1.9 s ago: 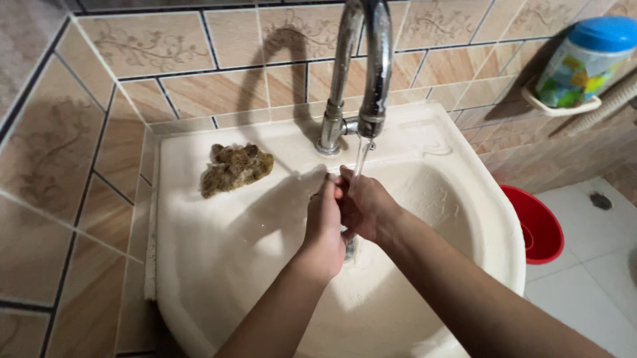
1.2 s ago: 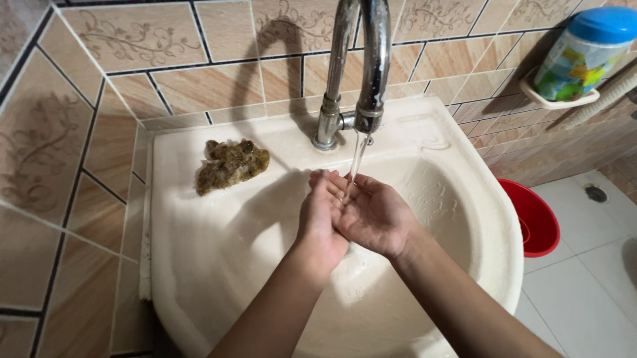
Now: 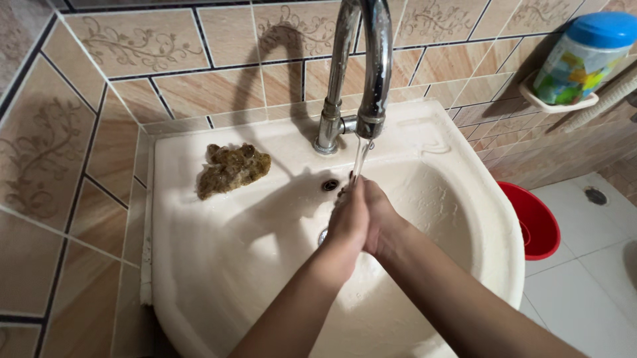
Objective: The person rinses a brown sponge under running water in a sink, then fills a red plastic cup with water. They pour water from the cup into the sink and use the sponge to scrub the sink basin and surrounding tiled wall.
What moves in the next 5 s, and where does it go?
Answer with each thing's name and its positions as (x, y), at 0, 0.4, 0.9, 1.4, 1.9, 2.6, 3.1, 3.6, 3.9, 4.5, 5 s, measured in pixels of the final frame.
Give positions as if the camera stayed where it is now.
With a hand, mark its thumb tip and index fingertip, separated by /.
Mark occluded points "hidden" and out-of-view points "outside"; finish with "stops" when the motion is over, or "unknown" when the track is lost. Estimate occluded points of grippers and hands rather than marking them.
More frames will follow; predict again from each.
brown sponge: (233, 169) (233, 169) (274, 170) (353, 213) (350, 229) (337, 223) (330, 229) (329, 234) (348, 229) (347, 209) (343, 196)
left hand: (355, 181)/(357, 191) (318, 207)/(316, 205) (270, 175)/(264, 167) (352, 208)/(343, 205) (342, 215)/(335, 214) (322, 218)/(318, 208) (313, 222)/(312, 214) (314, 225)/(315, 219) (336, 213)/(332, 209) (335, 187)/(329, 185) (338, 179)/(321, 168)
right hand: (355, 171)/(343, 186) (328, 209)/(312, 201) (338, 194)/(327, 191) (376, 191)/(360, 186) (348, 198)/(346, 193) (386, 179)/(376, 170) (407, 187)/(401, 180) (400, 188)/(391, 180) (364, 188)/(352, 179) (362, 213)/(365, 187) (349, 217)/(356, 205)

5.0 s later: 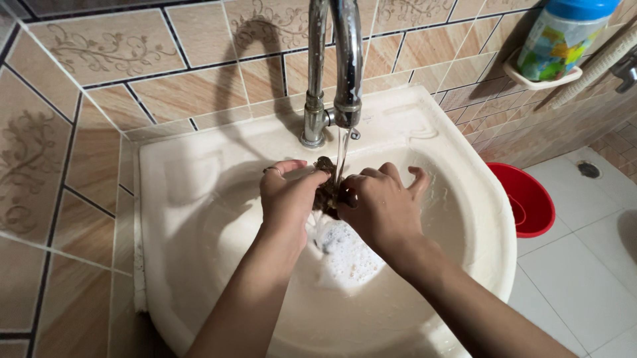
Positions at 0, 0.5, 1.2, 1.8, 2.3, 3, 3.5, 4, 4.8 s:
brown sponge: (330, 189) (334, 187) (331, 186) (339, 200) (348, 198) (343, 196) (338, 194) (335, 182) (338, 200)
left hand: (325, 172)/(308, 162) (321, 179)/(312, 173) (316, 171)/(322, 170) (296, 176)/(305, 162) (321, 183)/(332, 173) (309, 209)/(305, 165) (310, 212)/(310, 167) (300, 190)/(307, 161) (325, 193)/(323, 173)
right hand: (338, 209)/(345, 197) (348, 185)/(343, 180) (342, 186)/(335, 165) (360, 202)/(344, 184) (364, 192)/(348, 177) (343, 183)/(337, 195) (340, 192)/(332, 179) (343, 170)/(346, 153) (339, 187)/(344, 173)

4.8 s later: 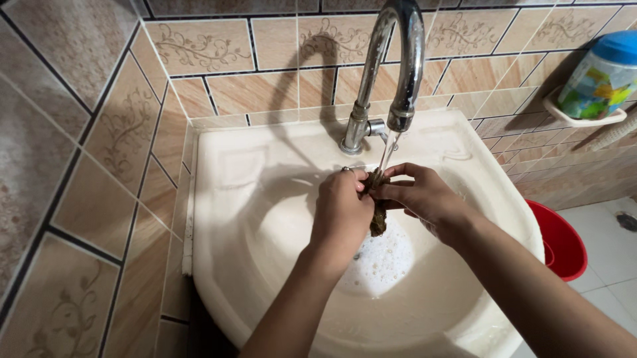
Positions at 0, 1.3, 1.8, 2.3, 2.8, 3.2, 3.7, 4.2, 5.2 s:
brown sponge: (376, 202) (367, 200) (366, 185) (362, 178) (346, 194) (370, 212) (359, 218) (352, 220) (346, 222)
left hand: (366, 193)/(365, 175) (351, 183)/(326, 167) (341, 173)/(345, 170) (342, 166)/(313, 158) (341, 178)/(310, 155) (368, 203)/(337, 160) (359, 210)/(326, 171) (352, 208)/(320, 171) (347, 212)/(319, 178)
right hand: (378, 190)/(382, 179) (447, 153)/(438, 148) (424, 164)/(416, 160) (420, 164)/(413, 157) (376, 175)/(370, 176) (370, 164)/(376, 186) (357, 170)/(359, 189) (389, 127)/(385, 138) (394, 157)/(380, 154)

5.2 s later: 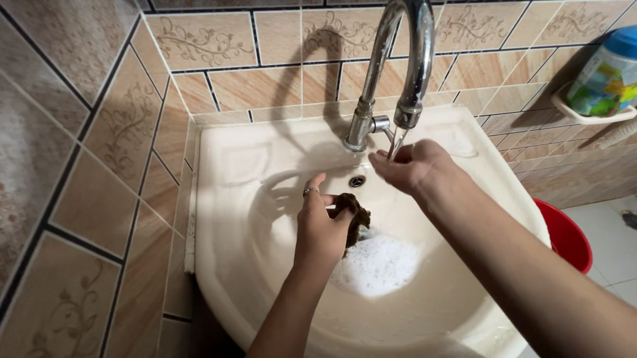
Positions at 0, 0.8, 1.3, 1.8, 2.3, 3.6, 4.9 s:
brown sponge: (350, 221) (350, 221) (347, 218) (335, 222) (331, 221) (247, 165) (247, 165)
left hand: (351, 210)/(323, 175) (352, 211)/(327, 180) (347, 210)/(324, 180) (336, 211)/(314, 183) (332, 210)/(308, 182) (357, 166)/(357, 148) (379, 186)/(385, 171)
right hand: (399, 155)/(385, 152) (410, 136)/(398, 133) (408, 134)/(392, 133) (375, 184)/(372, 182) (366, 205)/(353, 191) (366, 189)/(360, 194) (406, 140)/(381, 140)

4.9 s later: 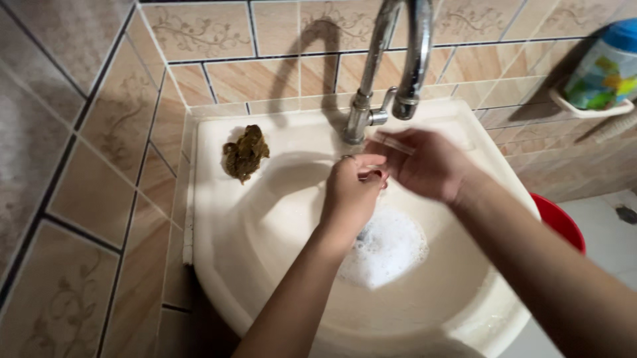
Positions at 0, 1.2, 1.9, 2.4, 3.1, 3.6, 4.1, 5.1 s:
left hand: (377, 178)/(383, 163) (365, 238)/(354, 234) (385, 256)/(387, 240) (464, 257)/(465, 202) (587, 211)/(586, 198) (624, 210)/(628, 200) (600, 216)/(600, 212) (542, 224)/(541, 222)
right hand: (404, 132)/(379, 132) (407, 259)/(394, 247) (411, 267)/(404, 253) (504, 262)/(491, 212) outside/(630, 212) outside outside (586, 238)/(584, 225)

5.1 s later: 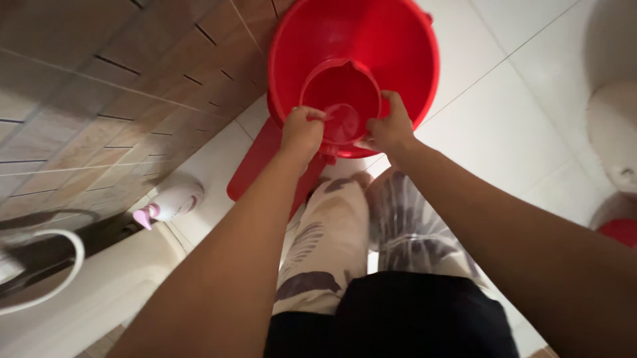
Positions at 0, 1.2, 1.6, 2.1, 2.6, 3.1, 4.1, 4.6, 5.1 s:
red plastic cup: (340, 103) (275, 264) (193, 301) (132, 335) outside outside outside outside outside
left hand: (316, 127)/(322, 118) (264, 315)/(250, 295) outside/(165, 341) outside outside outside outside outside outside
right hand: (370, 126)/(379, 95) (315, 295)/(322, 235) (242, 336)/(254, 257) (199, 332)/(210, 283) outside/(114, 330) outside outside outside outside

